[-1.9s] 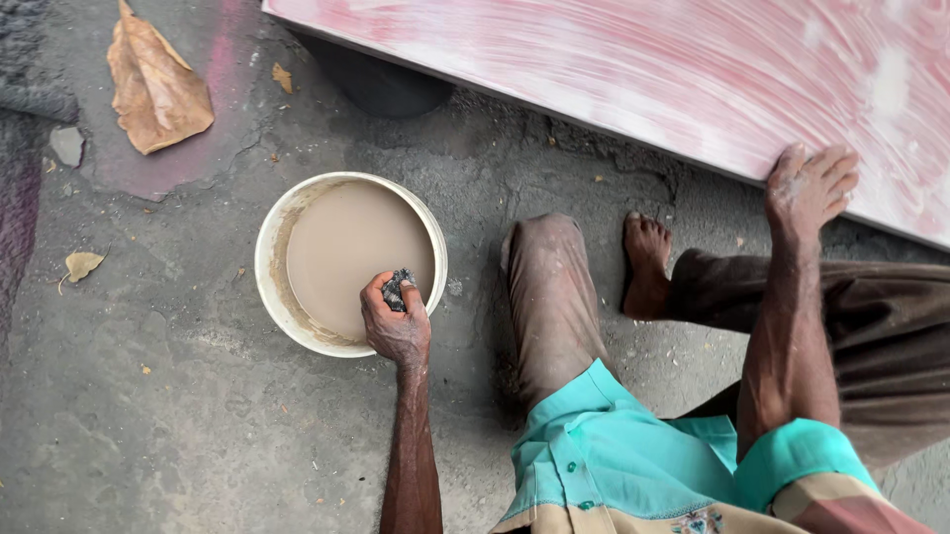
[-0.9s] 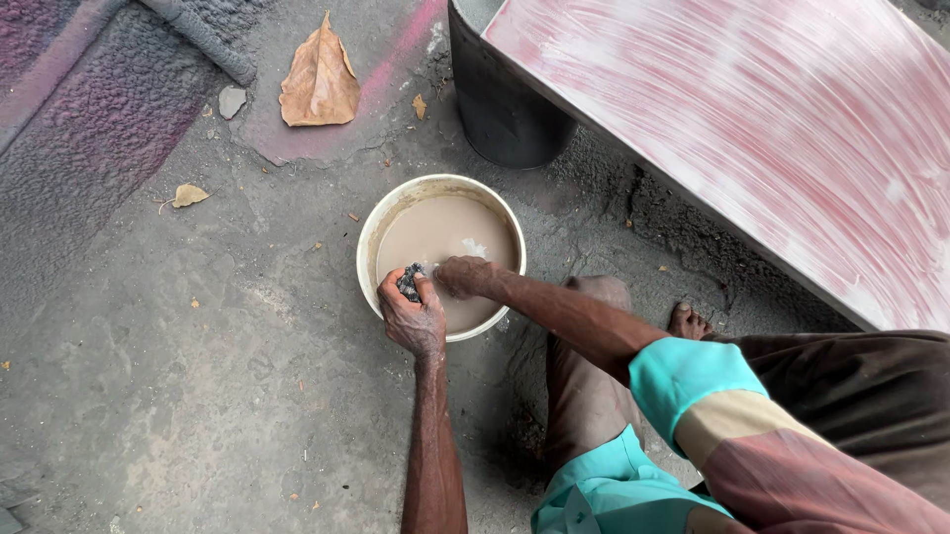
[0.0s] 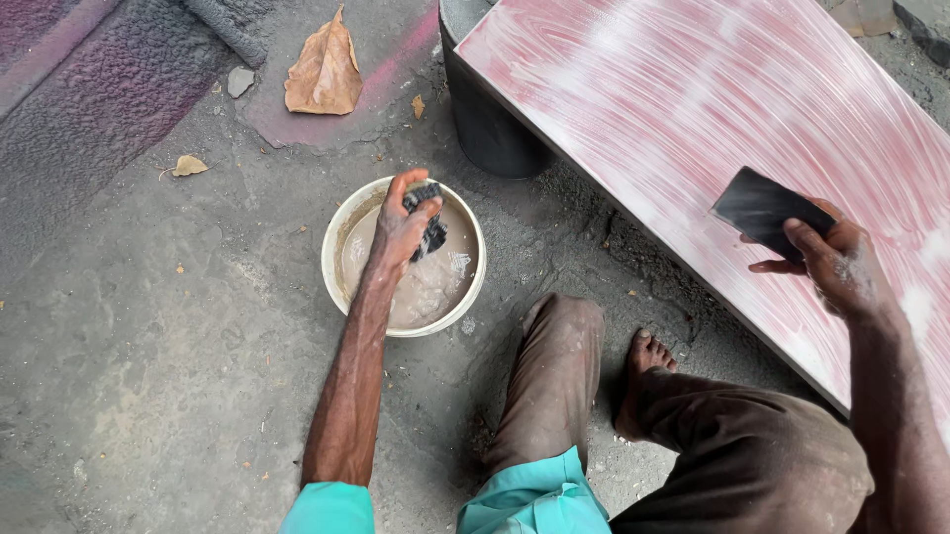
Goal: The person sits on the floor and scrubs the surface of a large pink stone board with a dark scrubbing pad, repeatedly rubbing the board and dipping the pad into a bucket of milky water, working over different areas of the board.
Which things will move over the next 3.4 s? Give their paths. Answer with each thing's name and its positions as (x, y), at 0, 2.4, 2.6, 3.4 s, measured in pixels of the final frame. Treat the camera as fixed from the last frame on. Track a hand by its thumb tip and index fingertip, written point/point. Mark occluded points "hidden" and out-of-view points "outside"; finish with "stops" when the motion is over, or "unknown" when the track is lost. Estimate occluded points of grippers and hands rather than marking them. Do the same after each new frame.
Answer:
dark ribbed scrubbing rag: (426, 218) hidden (602, 128) (477, 226)
flat black rectangular sanding pad: (772, 212) (859, 285) (847, 285) (873, 280)
right hand: (786, 220)/(774, 200) (867, 310)/(864, 294) (858, 308)/(852, 292) (887, 300)/(876, 280)

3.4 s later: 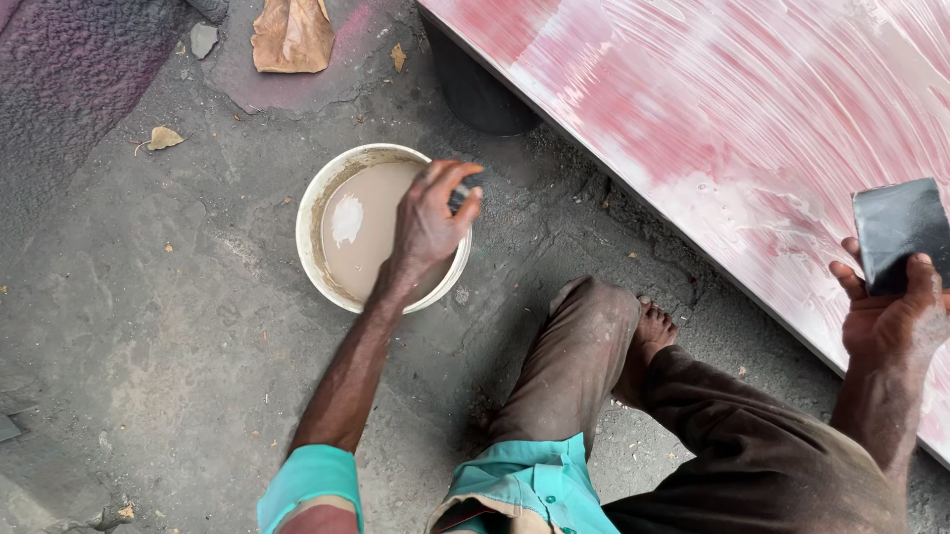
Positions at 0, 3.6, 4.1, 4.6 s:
dark ribbed scrubbing rag: (462, 193) hidden hidden (677, 235)
flat black rectangular sanding pad: (902, 236) (929, 334) (934, 336) (916, 323)
right hand: (917, 258)/(906, 235) outside/(949, 337) outside (940, 303)/(931, 280)

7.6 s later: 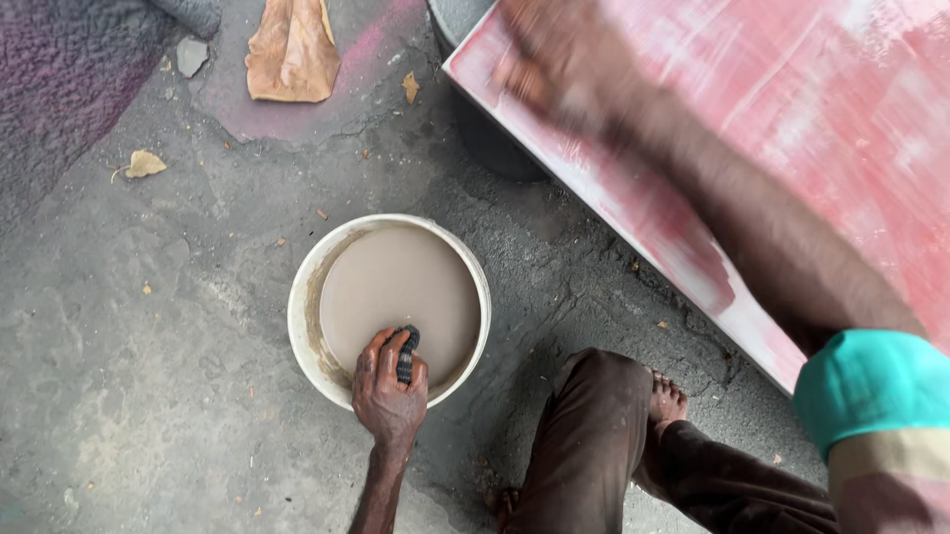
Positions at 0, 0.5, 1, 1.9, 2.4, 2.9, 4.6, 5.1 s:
right hand: (502, 81)/outside (533, 81)/outside (601, 76)/outside (691, 147)/(724, 63) (671, 185)/(690, 111) (595, 236)/(594, 164) (606, 255)/(591, 171) unknown

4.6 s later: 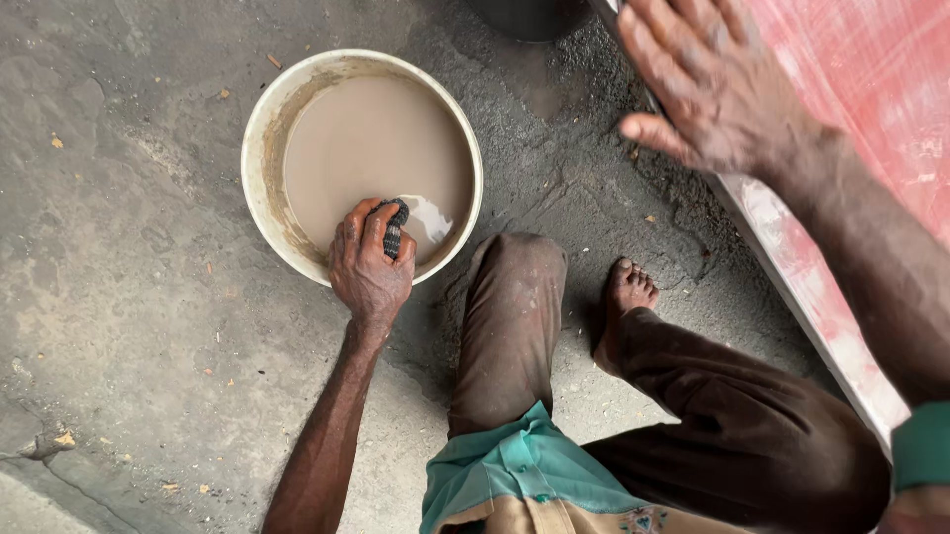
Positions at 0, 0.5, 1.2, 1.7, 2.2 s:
dark ribbed scrubbing rag: (393, 227) (393, 225) (384, 231) (377, 232) (372, 231)

